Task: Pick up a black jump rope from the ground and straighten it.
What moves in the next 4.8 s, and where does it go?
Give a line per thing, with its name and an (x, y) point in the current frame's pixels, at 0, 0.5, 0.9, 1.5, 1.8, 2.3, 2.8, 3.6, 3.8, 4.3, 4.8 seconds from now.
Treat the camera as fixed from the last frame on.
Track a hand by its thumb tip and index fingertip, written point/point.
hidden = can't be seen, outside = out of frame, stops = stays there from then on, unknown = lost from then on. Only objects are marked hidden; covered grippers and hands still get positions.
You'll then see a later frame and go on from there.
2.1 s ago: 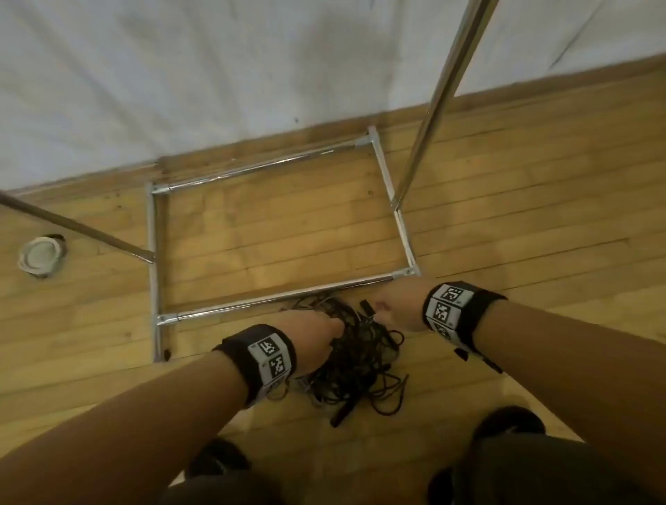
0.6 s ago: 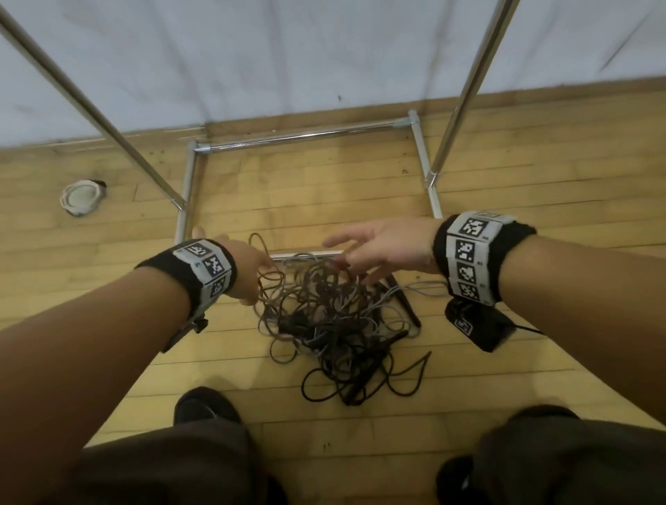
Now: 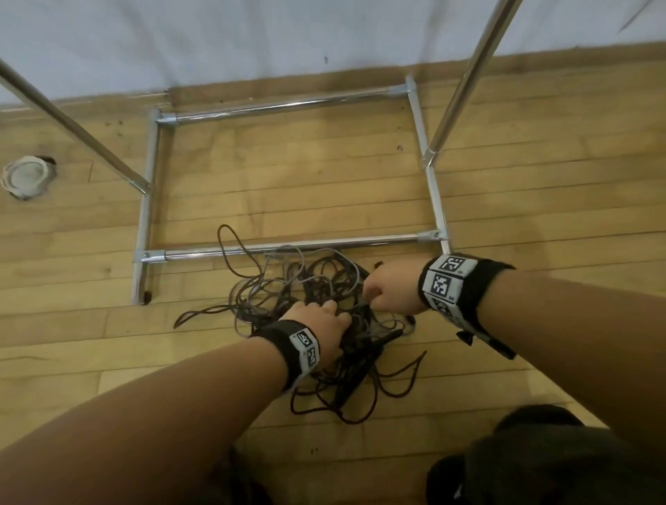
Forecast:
black jump rope: hidden hidden (324, 274) (323, 102) (351, 143) outside (173, 33) outside outside (323, 43) outside
tangled bunch of black and grey jump ropes: (323, 318) (316, 323) (326, 336) (312, 326) stops
left hand: (337, 351)/(344, 322) (316, 340)/(322, 313) (304, 301)/(310, 252) (259, 209)/(267, 167) (251, 165)/outside outside (200, 9)/outside outside outside (348, 74)/(344, 28) outside
right hand: (370, 300)/(365, 299) (365, 292)/(361, 292) (335, 287)/(338, 282) outside/(275, 21) (288, 146)/(325, 172) (391, 99)/(403, 141) (332, 25)/(344, 73) (393, 56)/(386, 103) (485, 120)/(495, 167) (364, 26)/(361, 89) outside/(448, 68)

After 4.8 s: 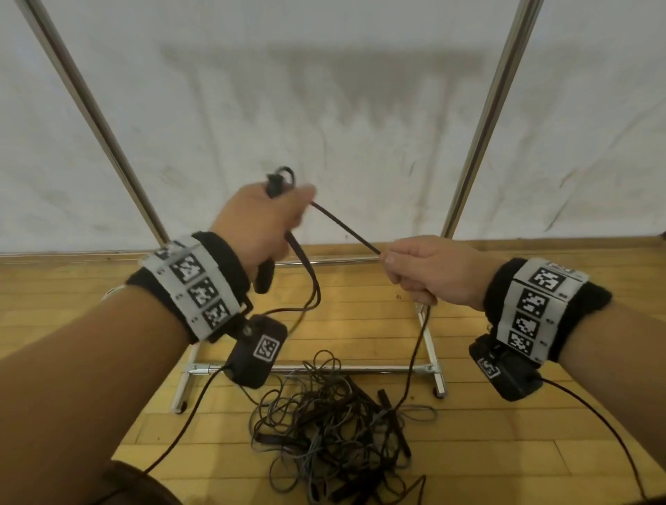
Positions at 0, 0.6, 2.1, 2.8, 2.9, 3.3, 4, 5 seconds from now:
black jump rope: (291, 237) (307, 237) (347, 251) (332, 247) (312, 233) (248, 242) (245, 225) (225, 226)
left hand: (313, 187)/(303, 210) (328, 244)/(336, 231) (371, 258)/(370, 255) (356, 237)/(345, 254) (332, 208)/(322, 230) (256, 229)/(249, 238) (261, 184)/(257, 202) (222, 183)/(226, 201)
right hand: (383, 254)/(396, 281) (401, 267)/(411, 291) (384, 265)/(383, 283) (389, 245)/(382, 262) (397, 243)/(391, 262) (468, 289)/(485, 308) (453, 275)/(477, 299) (451, 294)/(468, 315)

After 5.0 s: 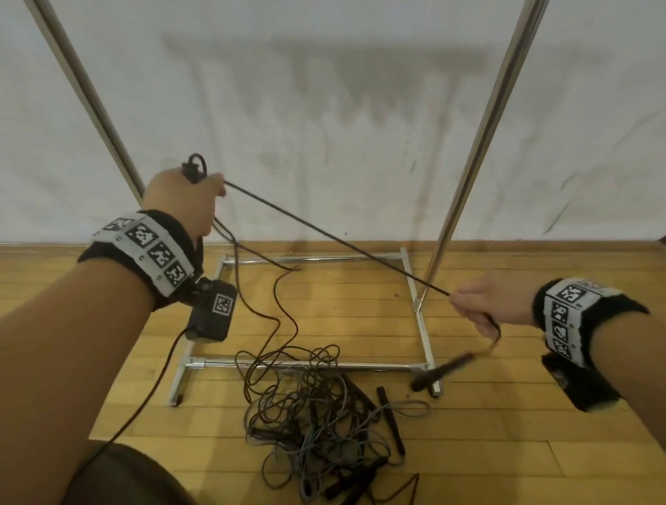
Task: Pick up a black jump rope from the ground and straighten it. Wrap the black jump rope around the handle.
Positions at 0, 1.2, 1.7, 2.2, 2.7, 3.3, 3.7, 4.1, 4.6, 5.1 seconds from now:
black jump rope: (224, 219) (291, 224) (275, 218) (342, 280) (353, 279) (363, 258) (269, 183) (263, 192) (335, 237) (325, 225)
left hand: (221, 176)/(225, 193) (301, 176)/(300, 197) (283, 161)/(287, 181) (330, 273)/(333, 265) (384, 272)/(372, 236) (366, 266)/(364, 254) (278, 151)/(279, 157) (264, 149)/(263, 157) (364, 213)/(371, 218) (310, 169)/(307, 153)
right hand: (449, 293)/(466, 314) (416, 284)/(414, 294) (411, 292)/(406, 306) (398, 256)/(389, 269) (386, 220)/(378, 221) (386, 275)/(359, 246) (432, 222)/(438, 245) (529, 191)/(538, 209) (340, 245)/(329, 231) (349, 220)/(320, 257)

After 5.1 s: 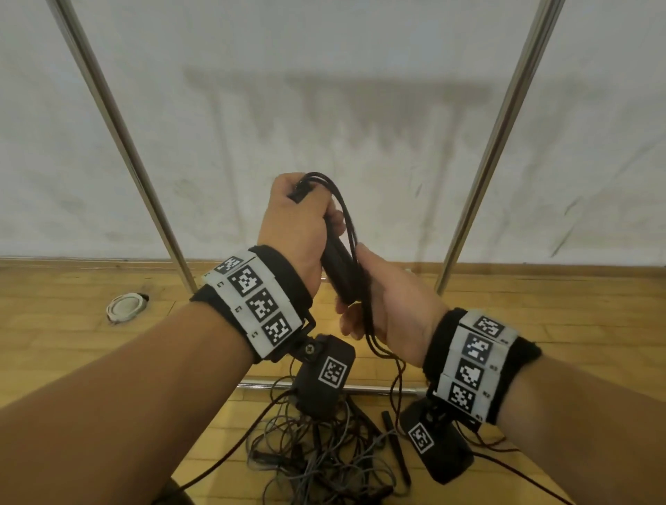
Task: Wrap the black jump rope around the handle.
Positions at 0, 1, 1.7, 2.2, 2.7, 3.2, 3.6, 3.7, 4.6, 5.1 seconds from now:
black jump rope: (335, 250) (351, 285) (359, 296) (332, 266) (389, 350) (366, 250) (338, 277) (361, 300) (369, 226) (360, 322)
left hand: (322, 198)/(320, 182) (355, 309)/(356, 277) (352, 319)/(355, 304) (324, 280)/(321, 272) (371, 351)/(381, 334) (364, 279)/(360, 263) (318, 284)/(323, 273) (338, 305)/(347, 295) (370, 258)/(354, 257) (345, 333)/(340, 323)
right hand: (359, 246)/(329, 281) (354, 241)/(365, 276) (380, 250)/(379, 268) (372, 283)/(377, 293) (397, 311)/(408, 308) (368, 259)/(370, 283) (361, 300)/(376, 321) (374, 299)/(395, 316) (379, 270)/(381, 297) (370, 321)/(386, 335)

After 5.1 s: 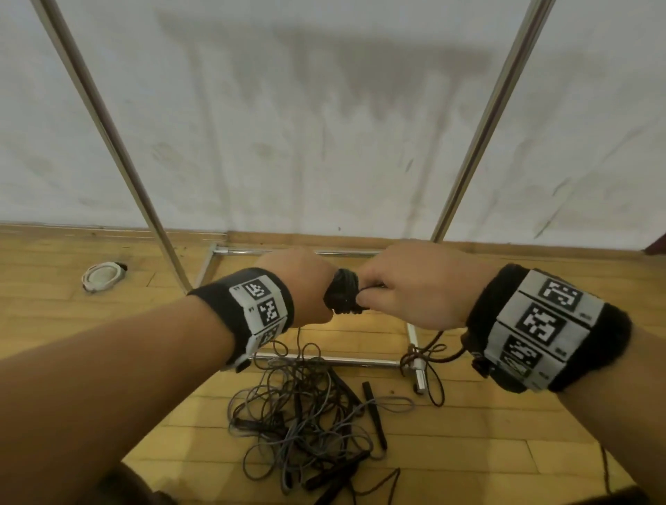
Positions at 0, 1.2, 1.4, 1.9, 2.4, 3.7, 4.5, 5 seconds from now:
black jump rope: (342, 293) (383, 235) (350, 225) (340, 253) (333, 281) (407, 298) (345, 296) (399, 354)
left hand: (327, 304)/(323, 294) (379, 267)/(353, 251) (341, 251)/(322, 248) (327, 273)/(318, 279) (327, 301)/(321, 298) (376, 315)/(381, 310) (314, 294)/(313, 295) (372, 343)/(364, 323)
right hand: (353, 291)/(369, 306) (372, 245)/(375, 256) (351, 247)/(349, 274) (375, 263)/(362, 254) (357, 277)/(348, 275) (390, 264)/(398, 282) (357, 283)/(370, 293) (378, 278)/(385, 285)

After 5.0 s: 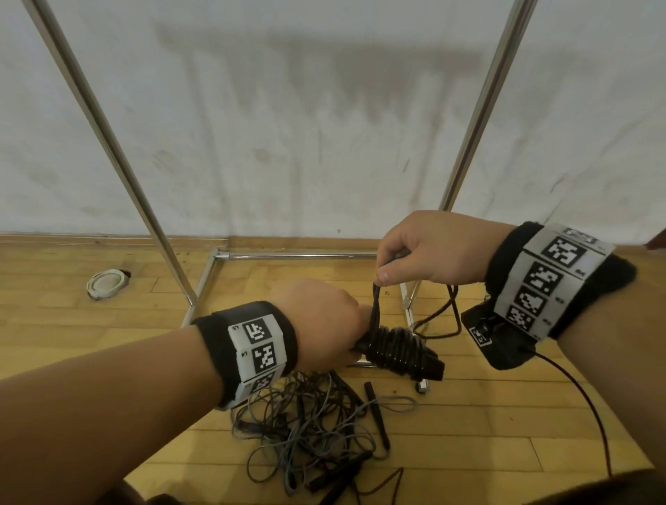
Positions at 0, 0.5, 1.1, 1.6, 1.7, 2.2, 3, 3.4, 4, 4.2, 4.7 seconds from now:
black jump rope: (393, 350) (353, 209) (364, 329) (345, 259) (340, 260) (335, 250) (373, 333) (345, 298) (306, 237) (346, 286) (324, 269)
left hand: (368, 340)/(359, 321) (333, 234)/(320, 245) (341, 303)/(341, 298) (378, 295)/(361, 269) (368, 290)/(360, 269) (343, 282)/(349, 258) (377, 359)/(357, 339) (349, 322)/(343, 307) (331, 218)/(327, 229) (365, 298)/(357, 298) (329, 287)/(321, 283)
right hand: (371, 276)/(378, 282) (357, 253)/(357, 286) (332, 312)/(334, 294) (335, 242)/(336, 262) (329, 244)/(334, 268) (342, 233)/(362, 268) (380, 316)/(387, 314) (350, 283)/(367, 293) (345, 264)/(364, 287) (358, 295)/(362, 302) (332, 261)/(355, 276)

